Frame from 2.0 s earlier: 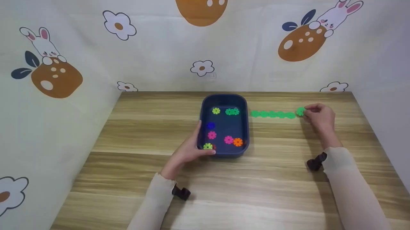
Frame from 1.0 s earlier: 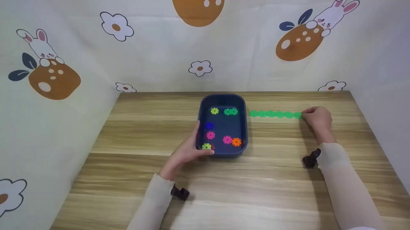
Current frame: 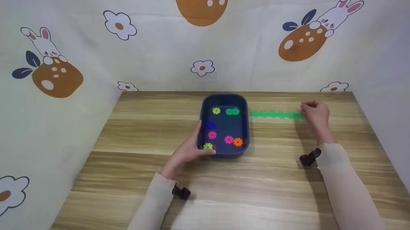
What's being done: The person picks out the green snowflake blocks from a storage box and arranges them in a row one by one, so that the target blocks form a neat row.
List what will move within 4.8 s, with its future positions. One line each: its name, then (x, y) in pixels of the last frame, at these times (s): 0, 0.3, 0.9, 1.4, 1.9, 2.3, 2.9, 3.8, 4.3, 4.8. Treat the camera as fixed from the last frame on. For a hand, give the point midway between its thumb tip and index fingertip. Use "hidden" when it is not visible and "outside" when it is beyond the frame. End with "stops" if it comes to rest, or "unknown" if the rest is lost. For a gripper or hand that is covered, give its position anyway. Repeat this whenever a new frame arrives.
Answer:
green snowflake block: (229, 112) (229, 112) (229, 112) (229, 112) (229, 112) (229, 112) (220, 122) (218, 126) (216, 123) (220, 117)
right hand: (298, 106) (284, 101) (259, 98) (238, 100) (224, 105) (220, 112) (220, 125) (216, 124) (215, 121) (219, 115)

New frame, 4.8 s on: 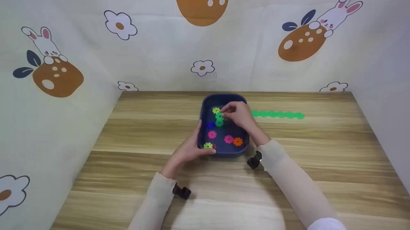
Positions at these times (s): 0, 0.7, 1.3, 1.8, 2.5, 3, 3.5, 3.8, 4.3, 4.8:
green snowflake block: (220, 116) (241, 107) (261, 103) (280, 102) (306, 110) (309, 115) stops
right hand: (219, 115) (241, 106) (262, 102) (282, 102) (307, 110) (311, 115) stops

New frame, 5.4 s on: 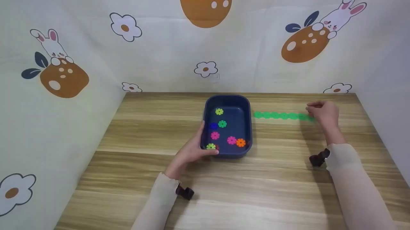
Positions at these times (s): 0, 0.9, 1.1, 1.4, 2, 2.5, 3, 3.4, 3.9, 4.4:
right hand: (304, 108) (263, 100) (253, 102) (237, 106) (221, 116) (220, 122) (221, 127) (220, 130) (217, 125) (216, 119)

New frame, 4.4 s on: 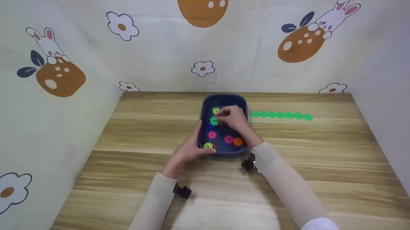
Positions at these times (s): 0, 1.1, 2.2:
green snowflake block: (214, 121) (252, 102) (307, 108)
right hand: (213, 119) (253, 100) (308, 108)

